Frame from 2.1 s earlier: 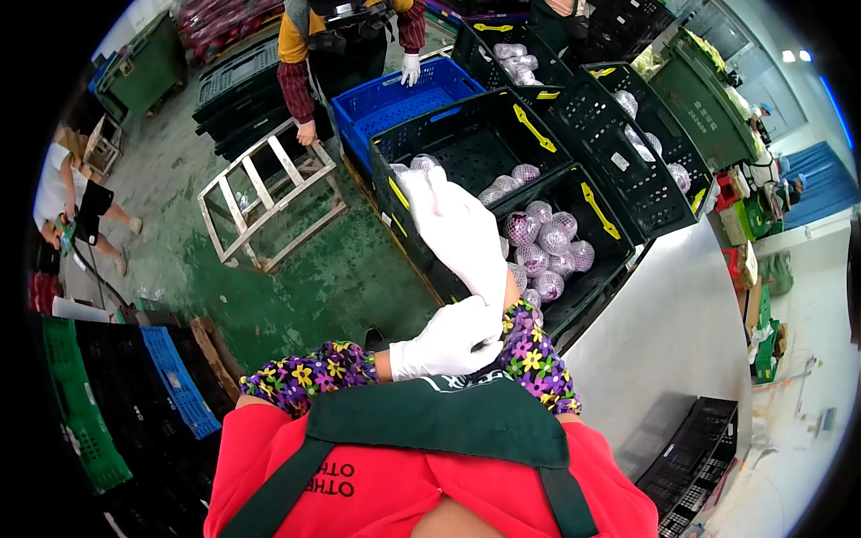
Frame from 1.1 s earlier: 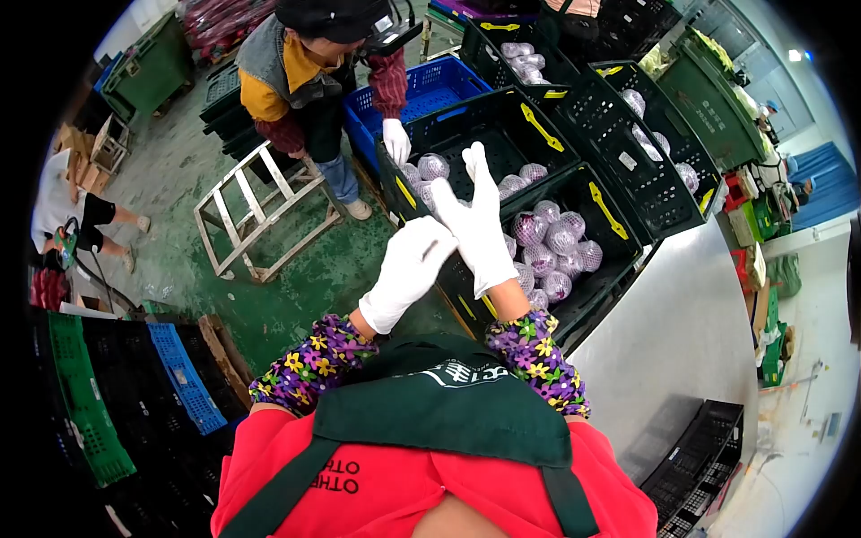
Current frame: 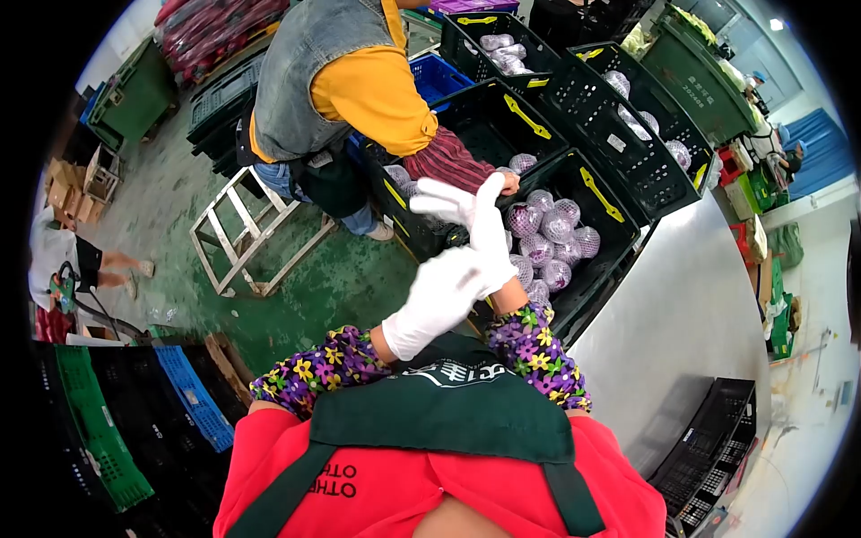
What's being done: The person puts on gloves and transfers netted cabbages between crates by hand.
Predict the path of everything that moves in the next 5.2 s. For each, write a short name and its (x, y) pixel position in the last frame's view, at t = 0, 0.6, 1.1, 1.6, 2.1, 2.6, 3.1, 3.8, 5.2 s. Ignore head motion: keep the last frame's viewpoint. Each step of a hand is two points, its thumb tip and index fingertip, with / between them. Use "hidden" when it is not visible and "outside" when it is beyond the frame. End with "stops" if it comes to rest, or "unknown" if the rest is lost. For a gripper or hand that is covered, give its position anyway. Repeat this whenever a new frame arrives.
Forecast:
left hand: (484, 276)/(478, 268) (447, 238)/(446, 235) (423, 249)/(422, 242) (427, 260)/(433, 256) (430, 259)/(432, 259) (444, 269)/(440, 261) (447, 276)/(442, 275) (453, 258)/(445, 250) (449, 271)/(446, 263)
right hand: (493, 175)/(429, 184) (446, 194)/(452, 163) (421, 202)/(427, 160) (425, 206)/(422, 174) (434, 235)/(435, 194) (436, 236)/(481, 181) (439, 245)/(449, 193) (434, 256)/(434, 225) (447, 215)/(448, 190)

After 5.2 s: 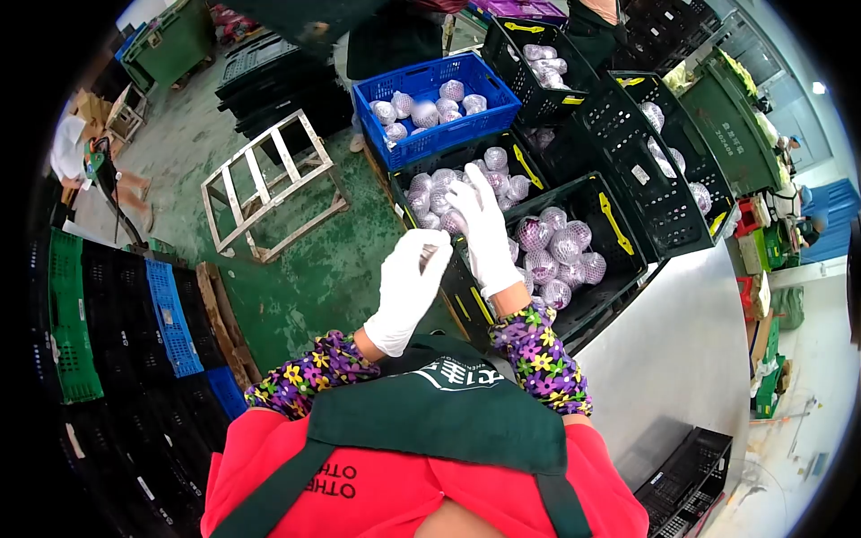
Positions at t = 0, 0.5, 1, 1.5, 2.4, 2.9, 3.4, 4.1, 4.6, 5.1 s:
netted purple cabbage pack: (448, 110) (448, 110) (448, 110) (448, 110) (449, 106) (430, 131) stops
netted purple cabbage pack: (452, 90) (452, 90) (452, 90) (452, 90) (452, 90) (452, 90) (457, 95) (425, 101) stops
long netted purple cabbage pack: (475, 105) (475, 105) (475, 105) (475, 105) (475, 105) (475, 105) (476, 112) (441, 118) stops
left hand: (449, 252)/(446, 244) (395, 238)/(398, 243) (373, 197)/(370, 198) (376, 126)/(374, 126) (409, 110)/(414, 104) (408, 117)/(419, 111) (457, 94)/(466, 81) (434, 98)/(441, 95) (425, 202)/(411, 200) (424, 201)/(403, 200)
right hand: (457, 195)/(464, 174) (390, 213)/(431, 168) (361, 162)/(383, 143) (435, 143)/(443, 147) (433, 111)/(439, 112) (420, 124)/(447, 131) (471, 111)/(489, 104) (425, 105)/(430, 97) (451, 221)/(467, 238) (454, 219)/(466, 222)

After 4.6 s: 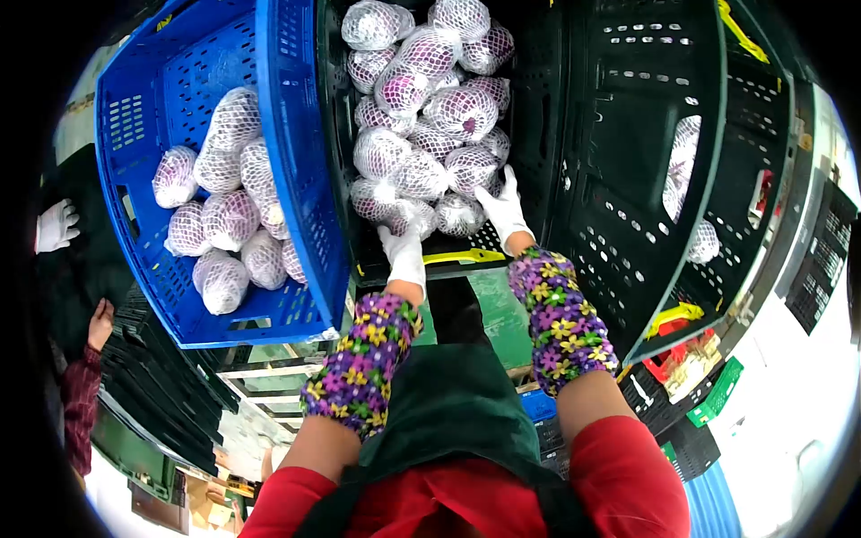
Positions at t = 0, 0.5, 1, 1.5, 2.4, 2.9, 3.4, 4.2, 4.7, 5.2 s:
long netted purple cabbage pack: (410, 219) (417, 220) (441, 255) (224, 321) (181, 94) (177, 108) stops
netted purple cabbage pack: (472, 171) (470, 172) (479, 192) (180, 102) (251, 66) stops
left hand: (414, 218)/(388, 225) (400, 203)/(374, 224) (423, 263)/(443, 249) (205, 349)/(214, 320) (178, 116)/(152, 101) (414, 297)/(407, 277) (295, 331)/(289, 323) (291, 303)/(275, 275) (288, 284)/(261, 245) (299, 287)/(270, 261)
right hand: (472, 191)/(505, 167) (463, 174)/(472, 148) (497, 193)/(504, 154) (197, 124)/(156, 102) (220, 132)/(209, 108) (463, 279)/(460, 260) (478, 318)/(473, 304) (441, 337)/(435, 327) (449, 340)/(443, 330) (458, 340)/(453, 333)

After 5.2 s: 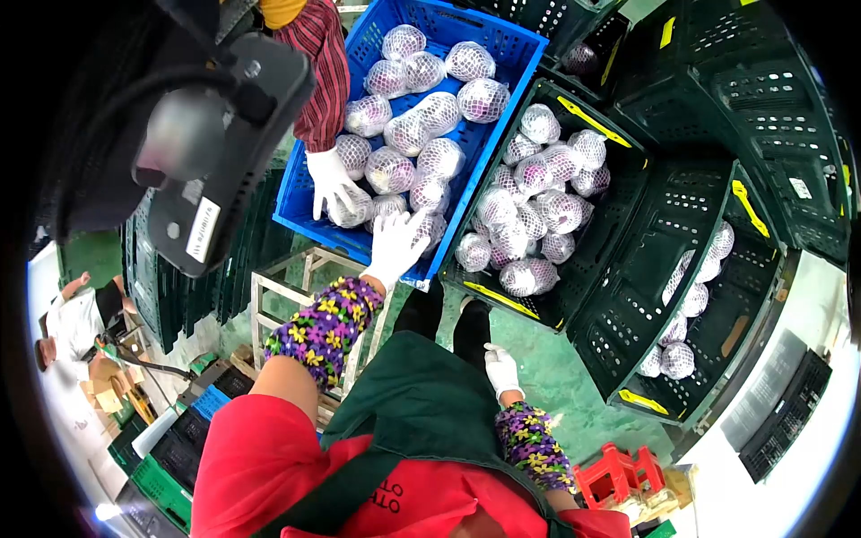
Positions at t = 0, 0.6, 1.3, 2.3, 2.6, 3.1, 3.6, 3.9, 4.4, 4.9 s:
left hand: (425, 241)/(420, 212) (439, 303)/(440, 283) (434, 345)/(431, 336) (383, 403)/(384, 398) (388, 421)/(391, 418) (426, 446)/(431, 440) (415, 441)/(417, 436) (407, 427)/(411, 423) (412, 427)/(417, 424) (419, 417)/(422, 416)
right hand: (490, 352)/(487, 347) (501, 345)/(497, 339) (514, 350)/(512, 342) (559, 330)/(558, 321) (519, 312)/(515, 305) (559, 314)/(554, 306) (582, 353)/(578, 339) (602, 353)/(599, 342) (598, 363)/(597, 350) (582, 358)/(582, 343)

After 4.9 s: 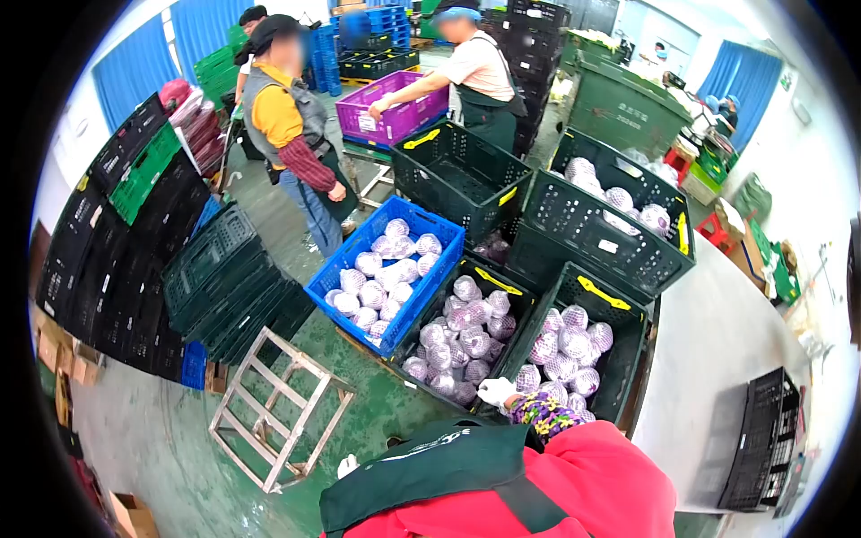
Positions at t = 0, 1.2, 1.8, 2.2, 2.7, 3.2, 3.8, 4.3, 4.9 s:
left hand: (352, 452)/(355, 459) (360, 463)/(362, 465) (363, 460)/(363, 462) stops

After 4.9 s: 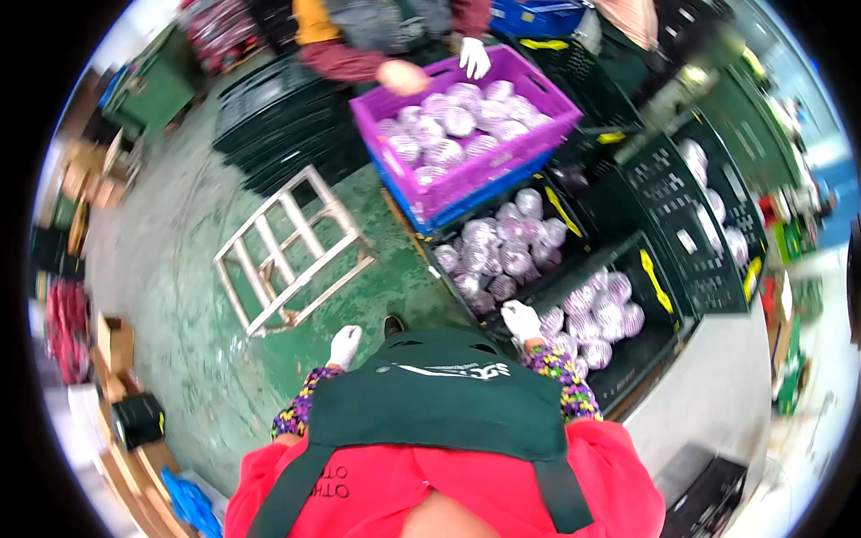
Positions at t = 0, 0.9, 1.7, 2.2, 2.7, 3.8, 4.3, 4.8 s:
dark green crate with yellow handles, holding netted cabbages: (504, 250) (504, 250) (504, 250) (504, 250) (504, 250) (504, 250) (444, 287) (422, 305)
left hand: (359, 329)/(358, 329) (361, 330)/(360, 331) (359, 327)/(359, 329) (360, 326)/(360, 331) (358, 335)/(358, 338) (456, 277)/(454, 283) (372, 327)/(372, 336) (354, 345)/(357, 353)
right hand: (502, 308)/(504, 305) (505, 310)/(506, 308) (501, 310)/(504, 308) (503, 308)/(504, 307) (505, 308)/(508, 306) (515, 304)/(514, 300) (508, 302)/(513, 288) (476, 253)/(482, 252)

